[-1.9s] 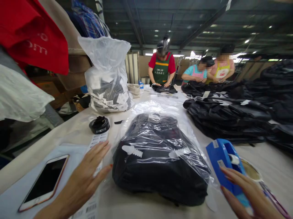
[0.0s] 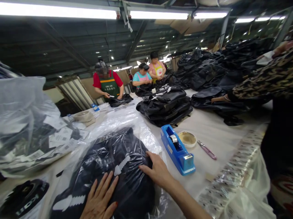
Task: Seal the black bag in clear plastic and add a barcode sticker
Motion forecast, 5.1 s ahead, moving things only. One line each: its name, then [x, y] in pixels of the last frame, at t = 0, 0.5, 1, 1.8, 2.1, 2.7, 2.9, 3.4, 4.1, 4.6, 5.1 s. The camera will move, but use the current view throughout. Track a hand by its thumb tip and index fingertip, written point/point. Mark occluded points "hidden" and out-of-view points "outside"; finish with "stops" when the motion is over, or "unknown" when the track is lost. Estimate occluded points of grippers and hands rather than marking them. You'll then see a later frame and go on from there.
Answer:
black backpack in clear plastic bag: [112, 173] [106, 183] [107, 186] [84, 187] [87, 169] [90, 166] [89, 169] [100, 182] [103, 184] [105, 180] [91, 190]
left hand: [112, 199]/[117, 180] [117, 201]/[118, 179] outside/[119, 202] [79, 214]/[95, 184] [78, 183]/[95, 158] [81, 178]/[98, 155] [87, 181]/[101, 160] [110, 208]/[117, 190] [113, 218]/[121, 201] outside outside
right hand: [142, 167]/[144, 154] [145, 170]/[148, 160] [161, 194]/[165, 176] [132, 184]/[139, 176] [147, 175]/[153, 164] [109, 192]/[118, 190] [105, 216]/[114, 208] outside unknown

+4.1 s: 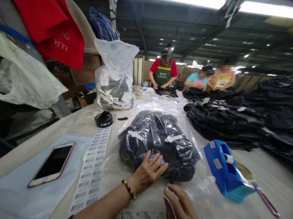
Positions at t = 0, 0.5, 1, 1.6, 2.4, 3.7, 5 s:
left hand: [160, 171]/[168, 165] [111, 157]/[116, 144] [105, 153]/[108, 150] [90, 179]/[87, 174] [131, 200]/[127, 208] [142, 187]/[144, 187] [142, 188]/[144, 187]

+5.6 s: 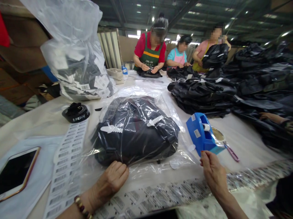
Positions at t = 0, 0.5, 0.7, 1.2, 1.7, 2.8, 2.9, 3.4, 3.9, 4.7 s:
left hand: [126, 172]/[129, 171] [124, 174]/[130, 172] [125, 174]/[129, 172] [127, 173]/[128, 175] [126, 173]/[131, 168] [125, 168]/[130, 169] [125, 168]/[130, 170] [130, 163]/[127, 171] [125, 162]/[123, 169] [123, 155]/[120, 165]
right hand: [199, 153]/[198, 153] [192, 153]/[192, 153] [194, 155]/[197, 151] [158, 177]/[155, 166] [162, 172]/[154, 166] [169, 168]/[165, 160] [167, 170]/[165, 160] [162, 167]/[157, 159] [171, 161]/[166, 159] [169, 150]/[169, 156]

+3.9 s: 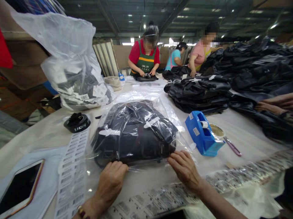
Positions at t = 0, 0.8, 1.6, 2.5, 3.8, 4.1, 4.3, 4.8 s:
black backpack in clear plastic bag: [135, 133] [135, 133] [134, 134] [134, 134] [131, 134] stops
left hand: [126, 167]/[125, 174] [125, 161]/[123, 170] [149, 163]/[156, 156] [153, 151]/[159, 149] [149, 149]/[160, 150] [149, 149]/[160, 150] [148, 149]/[160, 150] [151, 150]/[160, 151]
right hand: [172, 162]/[167, 160] [169, 152]/[170, 157] [169, 149]/[170, 156] [179, 150]/[180, 153] [217, 134]/[215, 139] [216, 133]/[215, 136] [228, 145]/[226, 147] [223, 159]/[224, 162]

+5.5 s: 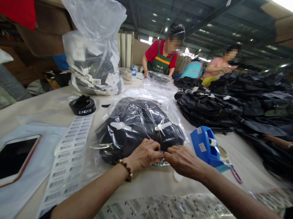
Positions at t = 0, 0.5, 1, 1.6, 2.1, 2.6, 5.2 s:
black backpack in clear plastic bag: [140, 130] [141, 129] [137, 130] [140, 131] [145, 133] [145, 133] hidden
left hand: [160, 160]/[163, 156] [158, 160]/[158, 153] [156, 157]/[157, 153] [157, 156]/[158, 152] [132, 180]/[130, 171] [99, 176]/[104, 175] unknown
right hand: [169, 157]/[167, 160] [164, 152]/[165, 151] [168, 150]/[168, 143] [171, 172]/[159, 161] [170, 174]/[157, 164] [167, 174]/[158, 164] unknown

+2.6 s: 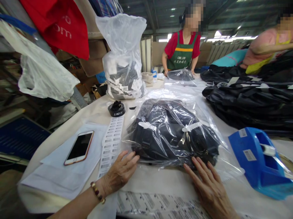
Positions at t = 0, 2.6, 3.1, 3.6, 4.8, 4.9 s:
black backpack in clear plastic bag: [170, 133] hidden hidden [168, 136] [164, 134] [165, 135]

